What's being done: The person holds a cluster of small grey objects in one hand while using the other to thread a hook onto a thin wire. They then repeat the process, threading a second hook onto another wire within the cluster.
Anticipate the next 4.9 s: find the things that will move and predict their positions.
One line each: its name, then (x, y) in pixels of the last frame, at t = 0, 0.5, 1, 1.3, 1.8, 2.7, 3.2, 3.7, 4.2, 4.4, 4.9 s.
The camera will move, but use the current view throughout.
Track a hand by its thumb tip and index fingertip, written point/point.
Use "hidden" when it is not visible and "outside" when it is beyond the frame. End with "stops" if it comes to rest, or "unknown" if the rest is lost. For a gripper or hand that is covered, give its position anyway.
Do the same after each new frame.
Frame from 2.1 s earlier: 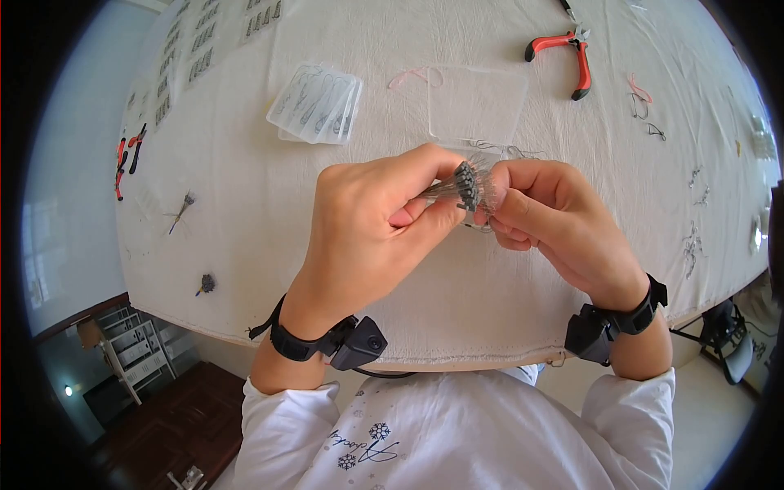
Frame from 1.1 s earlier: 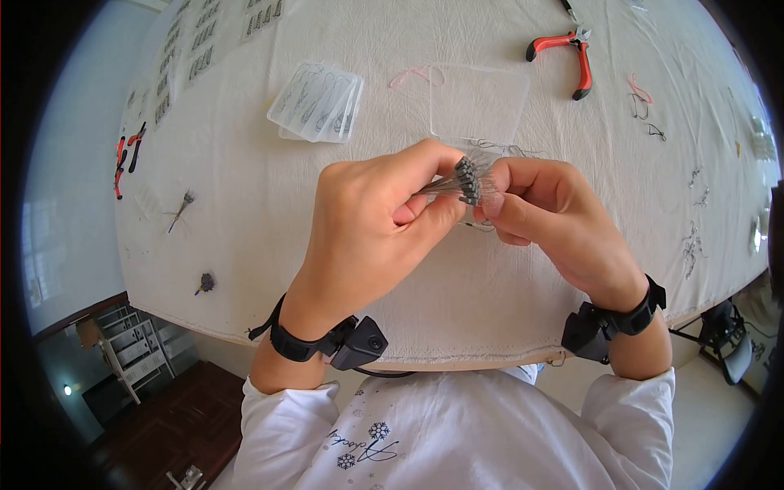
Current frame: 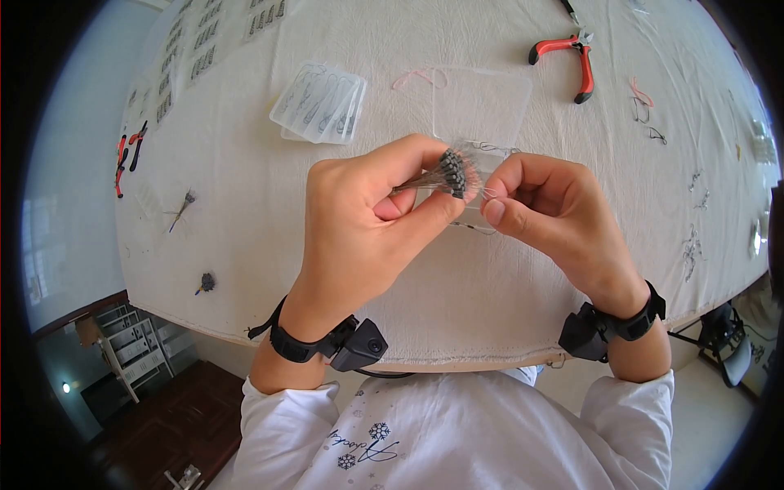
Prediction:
bundle of grey bead stoppers on thin wires: (452, 173) (452, 177) (447, 163) (450, 165) (459, 170) (433, 165) (442, 181) (462, 179) (463, 181) (460, 195) (459, 208)
fishing hook with thin leader line: (488, 194) (493, 196) (491, 199) hidden hidden (506, 193) (504, 196) (504, 192) (500, 194) stops
left hand: (449, 191)/(448, 175) (454, 199)/(451, 185) (460, 193)/(450, 182) (463, 198)/(450, 184) (466, 201)/(456, 190) (465, 181)/(457, 175) (473, 190)/(459, 204) (468, 193)/(463, 198) (457, 196)/(452, 191) (473, 200)/(471, 197) (470, 200)/(477, 195)
right hand: (488, 208)/(482, 205) (493, 208)/(492, 210) (494, 210)/(493, 212) (500, 196)/(487, 211) (497, 200)/(487, 213) (515, 191)/(514, 202) (515, 193)/(513, 205) (516, 190)/(513, 201) (512, 191)/(509, 204) stops

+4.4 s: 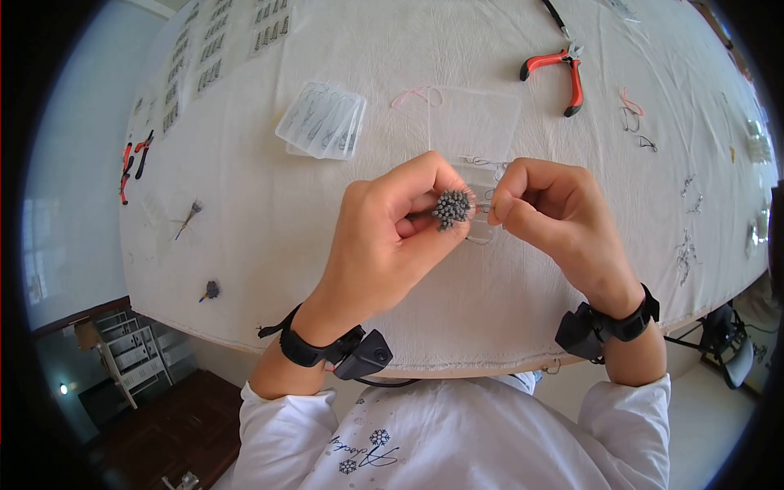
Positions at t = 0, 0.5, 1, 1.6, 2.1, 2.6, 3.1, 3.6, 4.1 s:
bundle of grey bead stoppers on thin wires: (452, 207) (451, 220) (452, 213) (446, 197) (446, 209) (447, 218) (447, 224) (397, 189) (401, 196)
fishing hook with thin leader line: (488, 208) (486, 207) (485, 199) (485, 199) (483, 202) (484, 204) (487, 203) (475, 184) (486, 194)
open clear plastic compartment box: (469, 164) (469, 164) (469, 164) (457, 187) stops
left hand: (464, 212)/(462, 209) (462, 212)/(468, 207) (461, 197)/(461, 198) (459, 198)/(460, 199) (450, 208)/(452, 202) (457, 209)/(459, 203) (456, 209)/(464, 206) (460, 191)/(464, 193) (461, 201)/(465, 202)
right hand: (498, 205)/(495, 217) (497, 206)/(496, 217) (499, 199)/(501, 209) (499, 197)/(499, 205) (494, 200)/(495, 209) (496, 200)/(493, 208) (500, 191)/(499, 207) (502, 187)/(479, 210) (508, 180)/(487, 201)

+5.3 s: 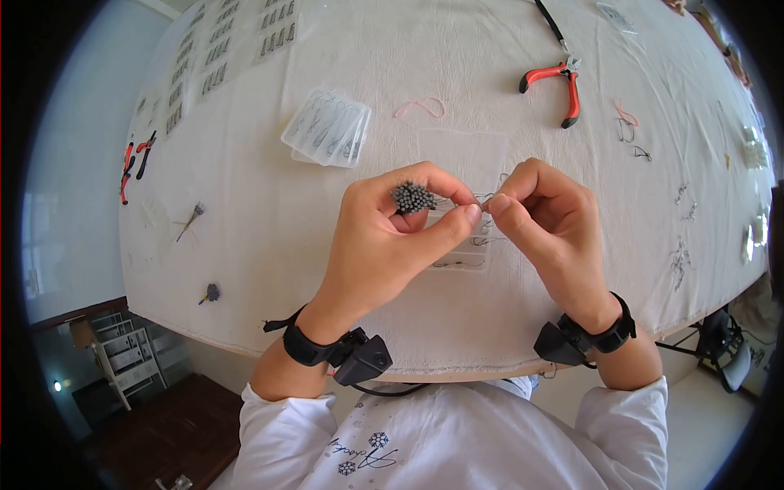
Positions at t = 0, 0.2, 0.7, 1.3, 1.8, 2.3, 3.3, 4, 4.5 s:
bundle of grey bead stoppers on thin wires: (413, 197) (418, 203) (411, 205) (418, 202) (425, 206) (426, 221) (417, 201) (421, 202) (410, 198)
left hand: (470, 211)/(467, 210) (469, 210)/(467, 208) (460, 202)/(456, 202) (461, 209)/(459, 215) (462, 217)/(463, 220) (452, 210)/(456, 205) (464, 210)/(465, 209) (468, 212)/(469, 210) (461, 211)/(459, 209)
right hand: (494, 201)/(501, 213) (491, 205)/(501, 215) (496, 200)/(491, 211) (493, 202)/(491, 202) (488, 209)/(486, 205) (495, 204)/(494, 208) (492, 207)/(499, 209) (494, 206)/(498, 209) (503, 200)/(510, 205)

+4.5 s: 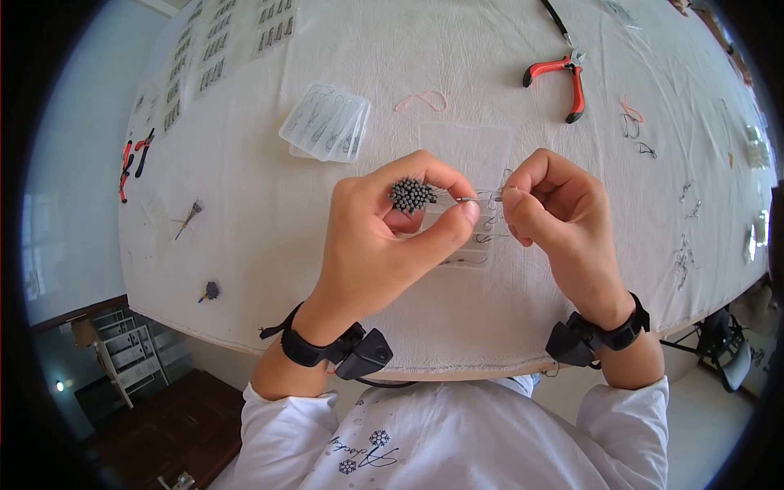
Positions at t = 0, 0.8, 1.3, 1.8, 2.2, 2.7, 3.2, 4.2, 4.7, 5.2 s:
bundle of grey bead stoppers on thin wires: (410, 195) (416, 193) (423, 195) (419, 208) (413, 216) (412, 220) (398, 200) (404, 193) (413, 197) (395, 191)
fishing hook with thin leader line: (497, 198) (507, 192) (507, 191) (508, 193) (509, 194) (505, 197) (505, 190) (501, 191) (496, 192) (504, 183)
left hand: (463, 209)/(461, 207) (463, 206)/(454, 204) (451, 196)/(454, 202) (456, 206)/(454, 208) (463, 205)/(465, 204) (467, 199)/(474, 197) (455, 187)/(457, 186) (461, 190)/(458, 186) (456, 186)/(454, 185) (450, 181)/(446, 167)

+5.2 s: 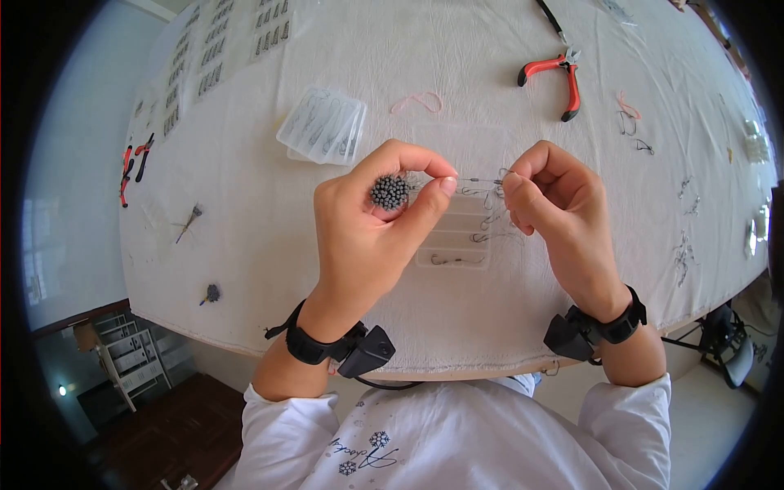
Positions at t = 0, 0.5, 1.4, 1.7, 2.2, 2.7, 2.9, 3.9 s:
bundle of grey bead stoppers on thin wires: (390, 192) (402, 197) (399, 199) (395, 198) (395, 199) (395, 200) (395, 201) (433, 236)
fishing hook with thin leader line: (499, 183) (497, 184) (490, 191) (492, 190) (491, 193) (489, 195) (489, 197) (481, 212)
left hand: (444, 182)/(440, 168) (452, 196)/(453, 177) (450, 193)/(445, 189) (449, 191)/(442, 188) unknown

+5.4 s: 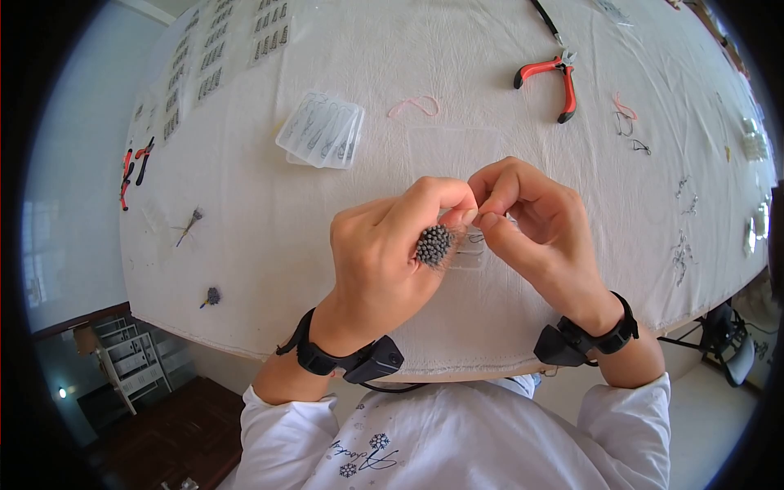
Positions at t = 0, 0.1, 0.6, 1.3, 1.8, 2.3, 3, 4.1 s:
bundle of grey bead stoppers on thin wires: (432, 245) (431, 245) (409, 220) (394, 209) (404, 207) (438, 238) (428, 218) (426, 210)
fishing hook with thin leader line: (478, 220) (478, 221) (481, 217) (473, 212) (499, 198) hidden hidden hidden
left hand: (460, 207)/(460, 201) (461, 208)/(460, 200) (453, 194)/(447, 193) (452, 199)/(441, 197) (435, 224)/(431, 219) (446, 248)/(448, 228) (434, 228)/(438, 214) (453, 221)/(446, 217)
right hand: (484, 221)/(490, 215) (485, 222)/(489, 214) (493, 199)/(476, 206) (499, 192)/(461, 197) (512, 182)/(494, 183) (512, 220)/(510, 216) (517, 231)/(521, 221) (494, 205)/(506, 205)

